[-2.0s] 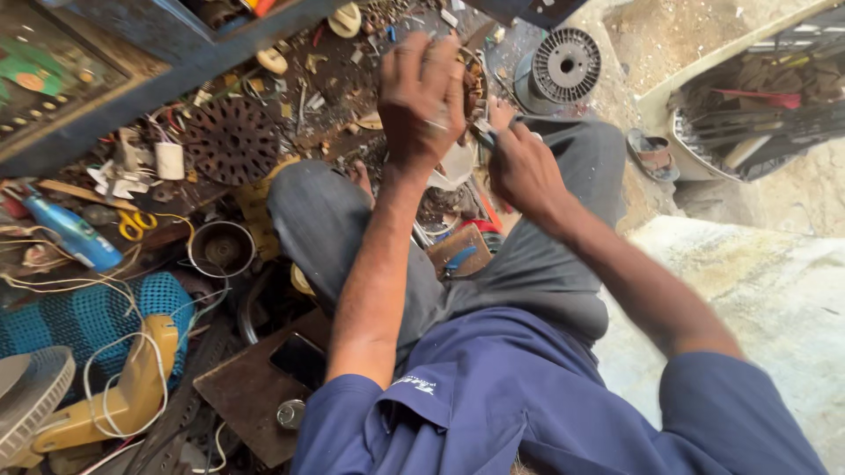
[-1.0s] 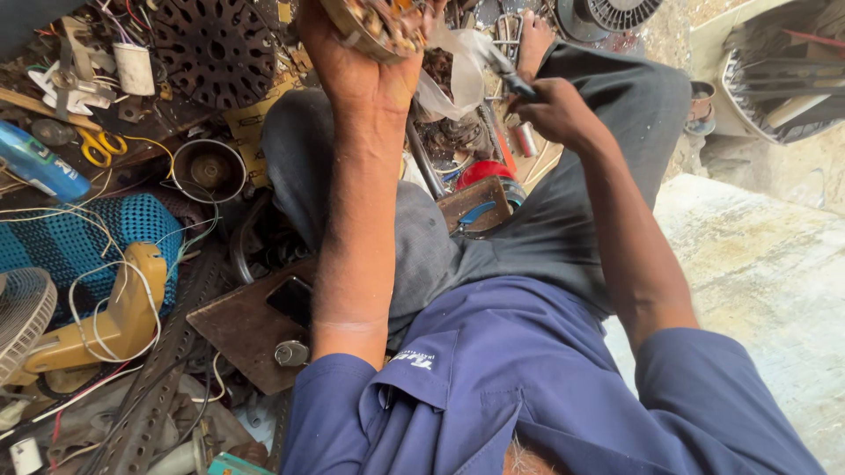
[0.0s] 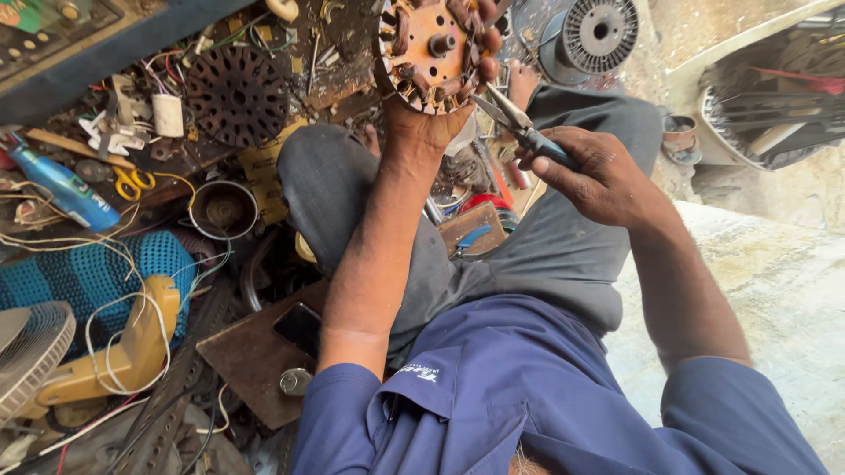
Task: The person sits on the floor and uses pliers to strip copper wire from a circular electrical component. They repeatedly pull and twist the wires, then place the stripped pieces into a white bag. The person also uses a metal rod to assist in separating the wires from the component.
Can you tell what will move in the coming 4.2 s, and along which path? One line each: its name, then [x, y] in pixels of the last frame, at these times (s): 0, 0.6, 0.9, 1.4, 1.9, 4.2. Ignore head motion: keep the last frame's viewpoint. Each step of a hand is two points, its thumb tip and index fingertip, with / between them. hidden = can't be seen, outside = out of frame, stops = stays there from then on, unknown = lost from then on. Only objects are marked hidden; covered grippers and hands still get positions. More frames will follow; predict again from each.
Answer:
round motor stator with copper windings and shaft: [429, 47] [401, 67] [423, 78] [440, 82] [457, 71] hidden
blue-handled long-nose pliers: [526, 133] [504, 130] [508, 145] [512, 138] [506, 172] [546, 152]
left hand: [386, 23]/outside [370, 39]/[424, 22] [400, 49]/[456, 20] [418, 52]/[476, 34] [423, 32]/outside unknown
right hand: [526, 164]/[520, 154] [518, 166]/[521, 170] [505, 170]/[496, 169] [530, 151]/[513, 176] [544, 158]/[539, 199] [554, 166]/[538, 174]

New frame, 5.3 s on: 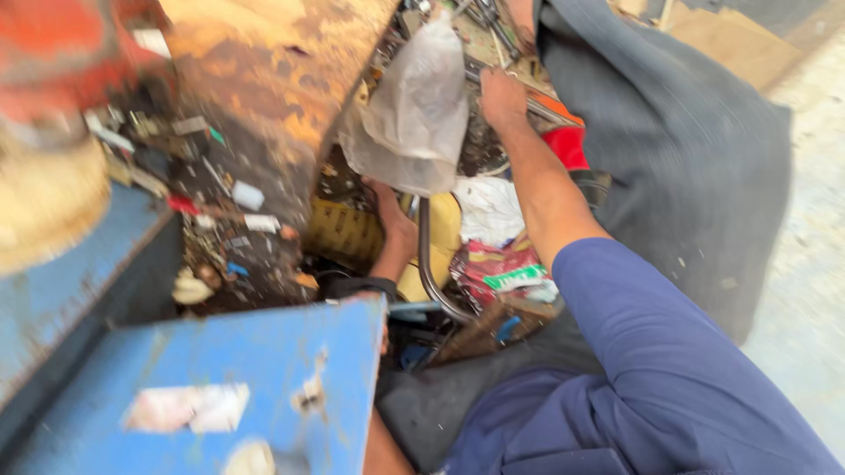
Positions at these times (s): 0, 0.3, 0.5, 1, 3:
round motor stator with copper windings and shaft: hidden hidden [380, 400] [369, 465] outside
blue-handled long-nose pliers: [412, 310] [405, 323] [419, 339] [396, 435] outside
translucent white plastic bag: [412, 108] [412, 108] [417, 141] [409, 163] hidden
left hand: [326, 337]/[363, 305] [333, 354]/[367, 322] [342, 373]/[372, 336] [341, 461]/[353, 416] outside
right hand: [476, 86]/[483, 70] [481, 84]/[480, 84] [461, 88]/[459, 88] [417, 178]/[414, 169] unknown

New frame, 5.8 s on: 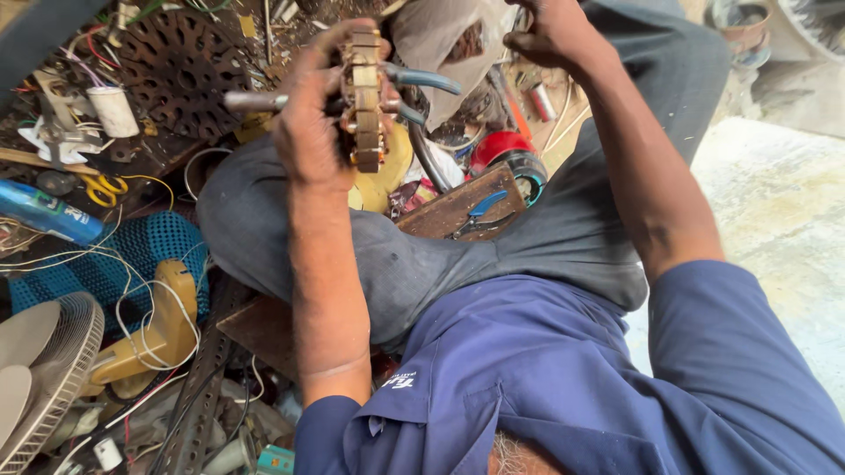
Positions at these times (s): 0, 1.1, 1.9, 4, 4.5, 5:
round motor stator with copper windings and shaft: [364, 100] [341, 19] [269, 9] hidden hidden [328, 75]
blue-handled long-nose pliers: [412, 87] [487, 117] [390, 71] [505, 52] [508, 45] [510, 99]
left hand: [329, 68]/[361, 22] outside [237, 23]/outside unknown
right hand: [499, 40]/outside [509, 170]/[491, 156] [402, 121]/[399, 126] [513, 56]/[527, 44] [512, 48]/[529, 40] [523, 139]/[514, 134]

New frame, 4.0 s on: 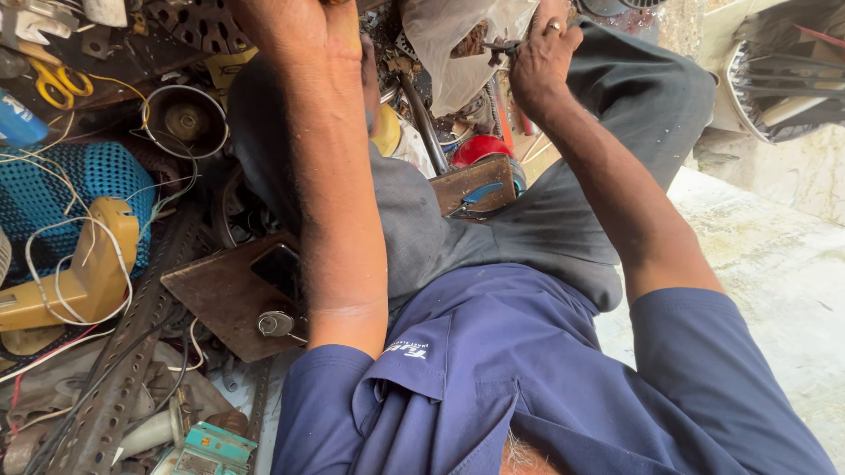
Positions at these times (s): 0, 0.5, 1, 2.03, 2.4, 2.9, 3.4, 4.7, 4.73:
round motor stator with copper windings and shaft: hidden hidden [360, 5] outside outside outside outside [727, 93] [719, 93]
blue-handled long-nose pliers: [508, 49] [512, 44] [523, 81] [543, 85] [580, 68] outside hidden outside outside
right hand: [516, 54]/[530, 47] [516, 46]/[532, 43] [529, 121]/[518, 117] [542, 123]/[520, 119] [570, 101]/[563, 109] outside outside [791, 93]/[761, 32] [782, 95]/[749, 35]

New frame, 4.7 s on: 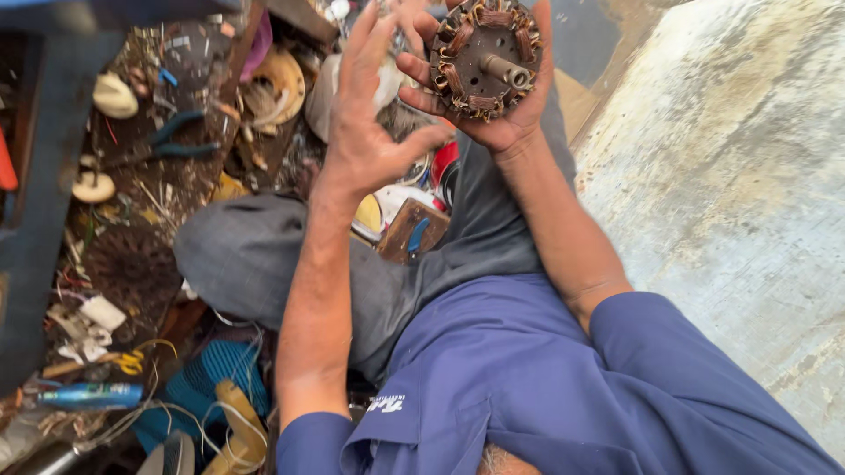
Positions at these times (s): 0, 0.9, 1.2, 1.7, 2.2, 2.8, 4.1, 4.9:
round motor stator with copper windings and shaft: [485, 58] [455, 93] [451, 93] [454, 86] [437, 104] [420, 82] [497, 40] [491, 61]
translucent white plastic bag: [337, 95] [337, 95] [337, 95] [337, 95] [337, 95] [337, 95] [337, 95] [343, 118]
left hand: [444, 137]/[387, 29] [448, 153]/[456, 139] [453, 145]/[455, 139] [409, 137]/[402, 131] [435, 134]/[437, 123] [414, 122]/[418, 116] [343, 123]/[344, 113] [325, 138]/[296, 129]
right hand: [547, 7]/[455, 5] [499, 55]/[445, 53] [499, 55]/[447, 55] [509, 48]/[415, 52] [486, 67]/[412, 65] [449, 39]/[395, 51] [548, 5]/[490, 1] [548, 21]/[469, 28]

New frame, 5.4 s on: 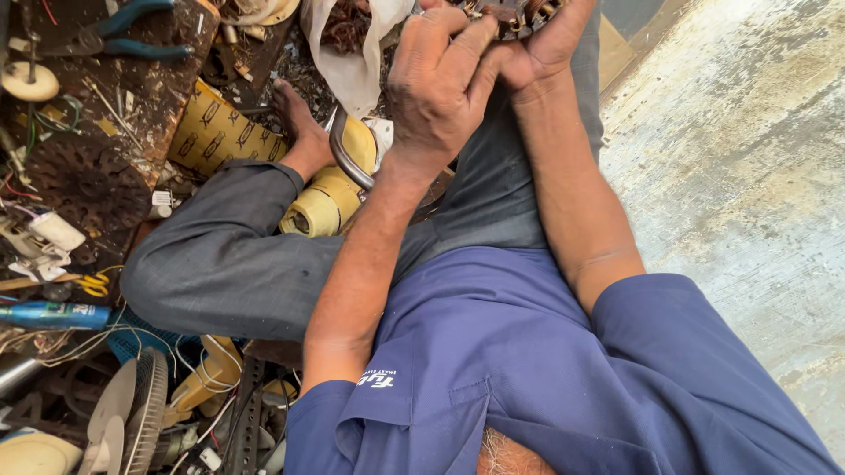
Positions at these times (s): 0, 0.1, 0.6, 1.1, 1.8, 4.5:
round motor stator with copper windings and shaft: [519, 5] [514, 9] [537, 7] outside [781, 21] outside
left hand: [503, 49]/[491, 18] [504, 32]/[495, 15] outside outside [737, 17]/outside outside

